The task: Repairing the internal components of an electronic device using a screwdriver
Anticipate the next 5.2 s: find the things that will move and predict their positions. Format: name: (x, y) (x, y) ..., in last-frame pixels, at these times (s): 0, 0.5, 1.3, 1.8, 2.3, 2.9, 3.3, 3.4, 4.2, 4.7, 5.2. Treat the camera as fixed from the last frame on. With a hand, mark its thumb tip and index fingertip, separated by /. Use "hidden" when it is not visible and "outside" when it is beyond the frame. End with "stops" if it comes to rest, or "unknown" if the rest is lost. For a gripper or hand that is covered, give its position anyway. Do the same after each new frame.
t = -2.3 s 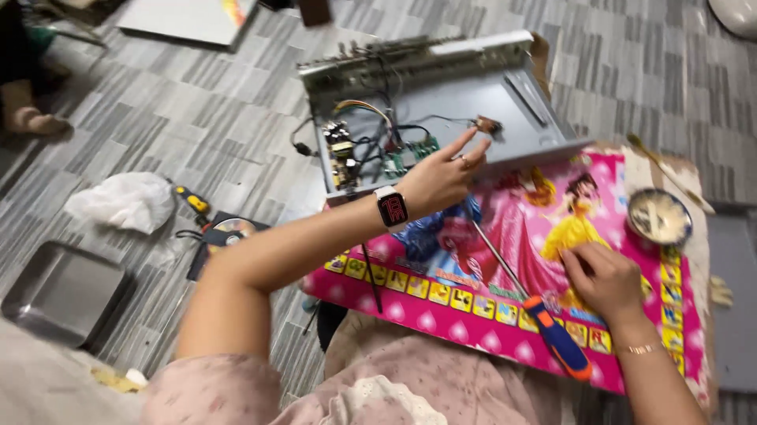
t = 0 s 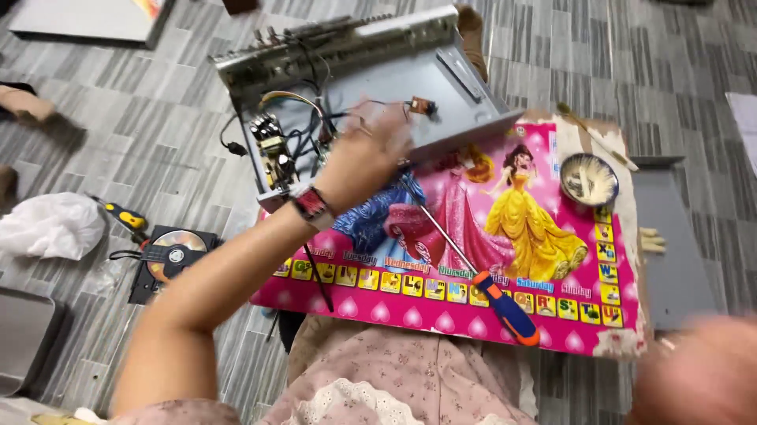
blue and orange screwdriver: (480, 279) (480, 279) (480, 279) (480, 279) (480, 279) (480, 279) (502, 280) (503, 285) (493, 294) (489, 294) (481, 290)
open gray DVD player chassis: (361, 104) (364, 94) (376, 86) (396, 82) (431, 83) (424, 86) (378, 92) (377, 94) (362, 97) (358, 97) (369, 97)
left hand: (388, 146)/(408, 134) (376, 136)/(378, 128) (376, 140)/(377, 131) (379, 141)/(378, 135) (387, 142)/(387, 134) (374, 143)/(379, 137) (376, 176)/(372, 157) (377, 174)/(371, 156) (398, 157)/(393, 153) (398, 157)/(394, 154) (390, 169)/(394, 148)
right hand: (595, 338)/(616, 335) (408, 181)/(417, 170) (411, 178)/(415, 172) (423, 178)/(427, 168) (477, 157)/(470, 156) (714, 262)/(752, 221) (506, 321)/(529, 293) (508, 321)/(524, 301) (495, 338)/(501, 317) (493, 338)/(496, 314) (492, 337)/(498, 291)

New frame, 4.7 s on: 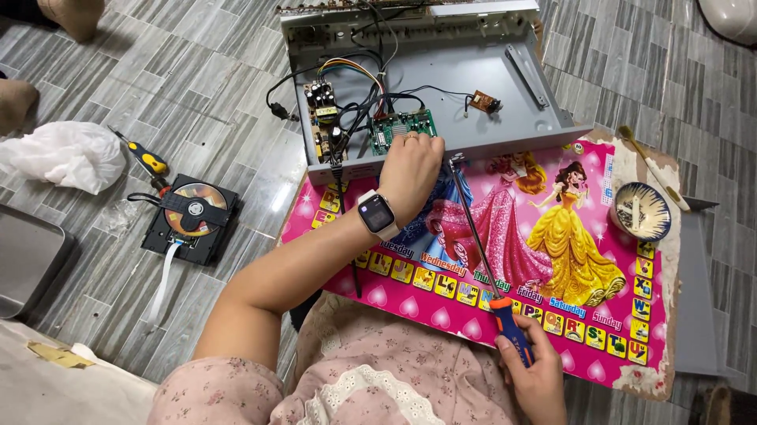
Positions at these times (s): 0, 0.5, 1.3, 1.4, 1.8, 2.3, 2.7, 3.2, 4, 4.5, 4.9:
blue and orange screwdriver: (499, 301) (494, 296) (482, 291) stops
right hand: (501, 345)/(507, 322) (503, 344)/(514, 300) (495, 342)/(499, 299) stops

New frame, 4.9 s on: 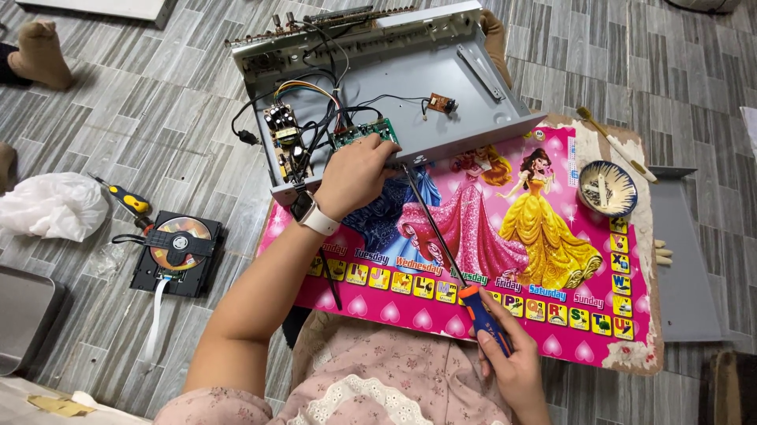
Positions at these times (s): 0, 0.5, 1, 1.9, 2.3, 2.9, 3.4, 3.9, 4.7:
blue and orange screwdriver: (466, 289) (467, 290) (466, 290) (459, 292) (452, 291) (456, 295) (450, 293) (457, 298) (462, 291)
left hand: (393, 171)/(392, 149) (395, 171)/(392, 150) (393, 171)/(392, 149) (391, 172)/(394, 153) (388, 171)/(391, 150) (451, 292)/(458, 281) (446, 287)/(446, 284) (451, 286)/(457, 280) (443, 262)/(449, 257)
right hand: (480, 337)/(483, 294) (479, 338)/(482, 293) (481, 339)/(482, 294) (471, 338)/(478, 308) (454, 330)/(469, 315) (468, 351)/(487, 329) (492, 365)/(491, 349) (493, 362)/(478, 354) (486, 359)/(499, 354)

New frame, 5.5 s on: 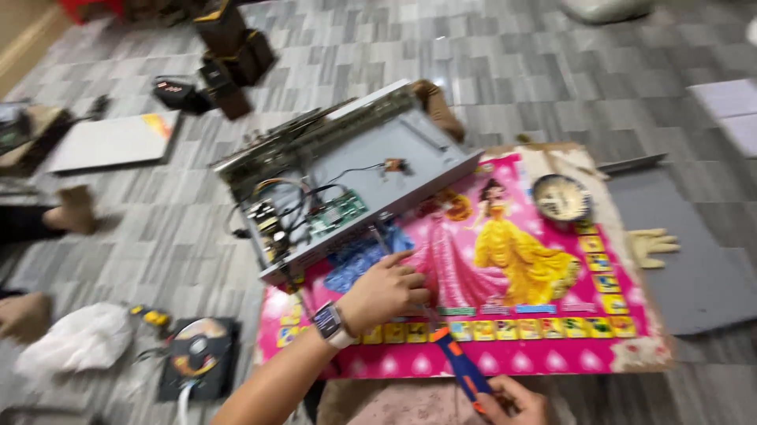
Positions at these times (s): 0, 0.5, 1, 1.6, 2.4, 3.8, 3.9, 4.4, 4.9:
right hand: (481, 400)/(483, 392) (480, 395)/(496, 381) (504, 403)/(507, 385) (475, 400)/(491, 382) (498, 390)/(494, 383) (482, 403)/(491, 385) (480, 397)/(497, 377) (499, 405)/(515, 380) (488, 400)/(495, 382)

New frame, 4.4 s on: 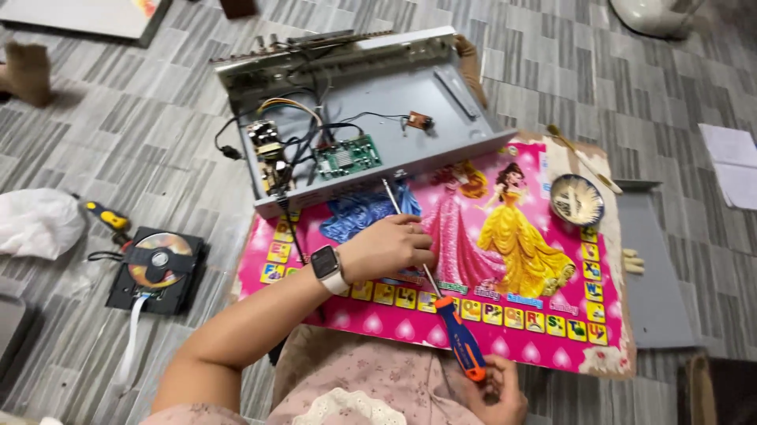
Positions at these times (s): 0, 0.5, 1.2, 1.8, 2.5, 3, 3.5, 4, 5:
blue and orange screwdriver: (441, 300) (436, 294) (449, 301) (468, 310) (506, 325) (487, 282) (463, 278) stops
left hand: (419, 263)/(426, 259) (419, 273)/(429, 257) (427, 262)/(433, 257) (418, 252)/(432, 234) (383, 173)/(389, 167) (367, 170)/(355, 170) (390, 198)/(397, 189) (424, 238)/(422, 237) (421, 232)/(421, 236)
right hand: (464, 380)/(485, 360) (457, 373)/(471, 359) (456, 364)/(483, 331) (480, 370)/(506, 346) (550, 403)/(565, 366) (531, 336)/(548, 304) (484, 317)/(506, 280) (432, 237)/(434, 231) (594, 197)/(596, 204)

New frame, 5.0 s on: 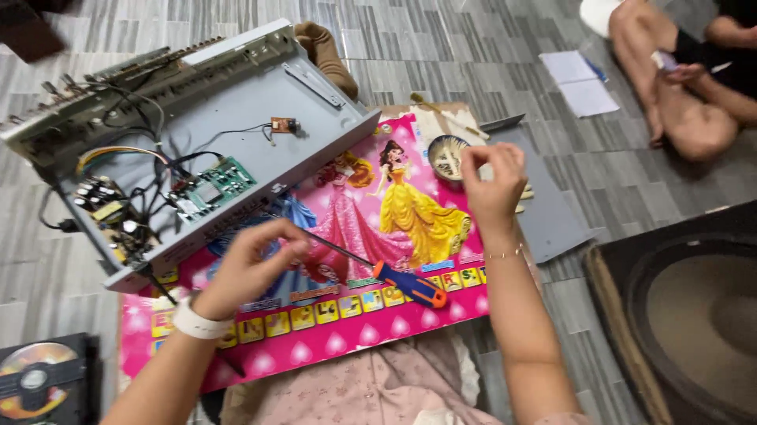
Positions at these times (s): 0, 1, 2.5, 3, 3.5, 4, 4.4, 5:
blue and orange screwdriver: (375, 268) (375, 268) (375, 268) (367, 263) (379, 278) (383, 296) (368, 291) (360, 293)
open gray DVD player chassis: (195, 149) (195, 149) (188, 139) (179, 137) (188, 133) (191, 156) (190, 134) (189, 132)
left hand: (303, 244)/(306, 248) (154, 201)/(147, 178) (230, 212)/(217, 198) (218, 197)/(210, 197) (208, 214)/(202, 205) (182, 190)/(181, 196) (205, 206)/(198, 204) (215, 212)/(215, 195)
right hand: (459, 150)/(463, 156) (506, 163)/(544, 151) (419, 172)/(425, 175) (401, 304)/(411, 267) (410, 313)/(419, 290) (423, 328)/(423, 304) (404, 328)/(408, 304) (392, 329)/(397, 303)

